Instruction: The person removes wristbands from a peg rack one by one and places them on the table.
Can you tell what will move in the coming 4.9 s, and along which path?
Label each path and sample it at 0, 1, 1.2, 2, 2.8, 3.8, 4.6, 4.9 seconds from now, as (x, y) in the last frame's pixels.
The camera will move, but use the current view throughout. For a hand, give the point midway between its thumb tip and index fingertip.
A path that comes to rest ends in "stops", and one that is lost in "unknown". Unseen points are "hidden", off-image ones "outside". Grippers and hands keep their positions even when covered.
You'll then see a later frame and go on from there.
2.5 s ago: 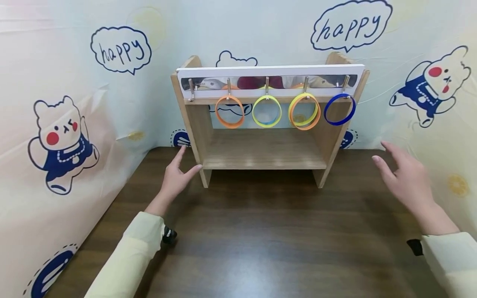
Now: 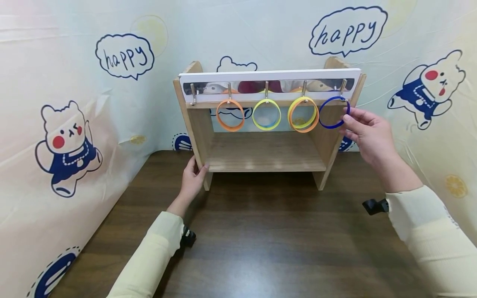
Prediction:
dark blue wristband: (335, 113) (339, 108) (344, 106) (360, 107) (361, 128) (292, 178) (257, 201) (250, 201)
right hand: (337, 112) (344, 105) (349, 103) (369, 105) (368, 124) (296, 176) (259, 198) (252, 199)

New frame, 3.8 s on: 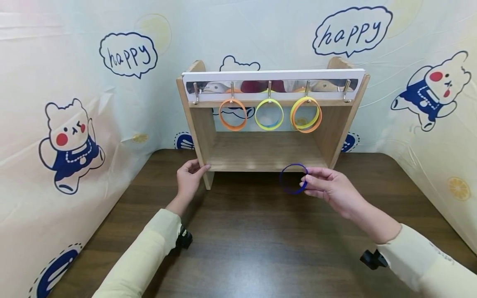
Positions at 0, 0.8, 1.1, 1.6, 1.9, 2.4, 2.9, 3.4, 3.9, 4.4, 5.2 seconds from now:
dark blue wristband: (294, 179) (259, 201) (252, 201) (244, 205) (240, 208) (235, 209) stops
right hand: (298, 176) (261, 197) (253, 199) (244, 204) (241, 206) (235, 206) (235, 206) (235, 207) (235, 207) (235, 207) (244, 199)

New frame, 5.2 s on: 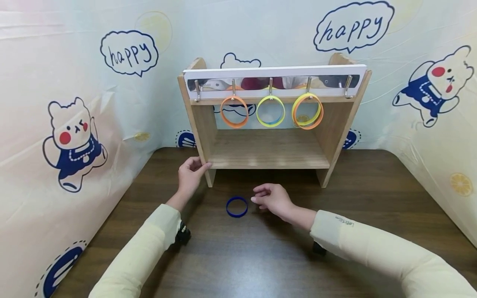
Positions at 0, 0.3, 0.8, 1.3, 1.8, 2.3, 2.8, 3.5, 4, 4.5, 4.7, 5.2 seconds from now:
orange wristband: (307, 112) (307, 112) (307, 112) (307, 112) (307, 112) (307, 112) (307, 112) (309, 111) (312, 109) stops
right hand: (246, 196) (253, 188) (274, 164) (295, 144) (308, 127) (308, 120) (308, 120) (310, 117) (314, 113) (315, 108) stops

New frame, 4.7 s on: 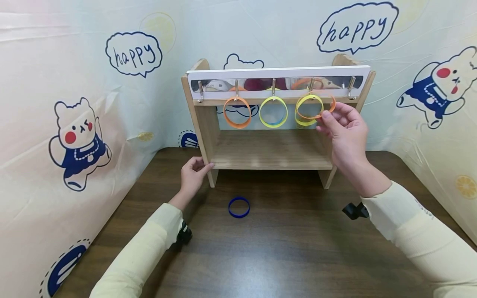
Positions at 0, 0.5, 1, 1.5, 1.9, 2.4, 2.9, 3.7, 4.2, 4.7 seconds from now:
orange wristband: (316, 104) (314, 108) (308, 120) (298, 138) (289, 153) (281, 171) (277, 181) (270, 195) (268, 200) (266, 203)
right hand: (319, 107) (318, 109) (312, 123) (303, 139) (293, 152) (285, 170) (281, 182) (274, 196) (272, 200) (269, 204)

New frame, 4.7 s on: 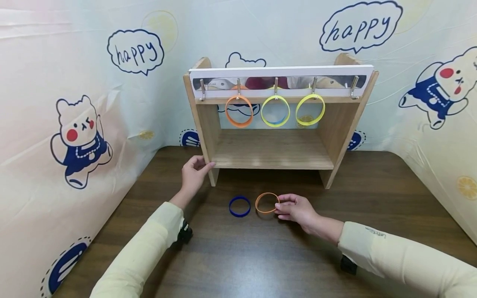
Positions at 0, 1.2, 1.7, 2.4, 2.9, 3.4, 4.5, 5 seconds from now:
right hand: (270, 203) (270, 207) (270, 207) (271, 206) (277, 194) (284, 175) (306, 126) (308, 117)

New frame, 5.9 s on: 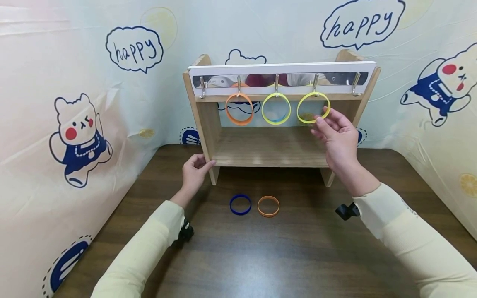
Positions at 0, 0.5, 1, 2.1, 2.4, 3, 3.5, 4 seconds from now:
yellow wristband: (314, 108) (314, 105) (317, 102) (327, 108) (330, 113) (324, 129) (317, 140) (310, 154)
right hand: (313, 112) (314, 109) (317, 105) (330, 111) (332, 117) (326, 132) (320, 143) (313, 157)

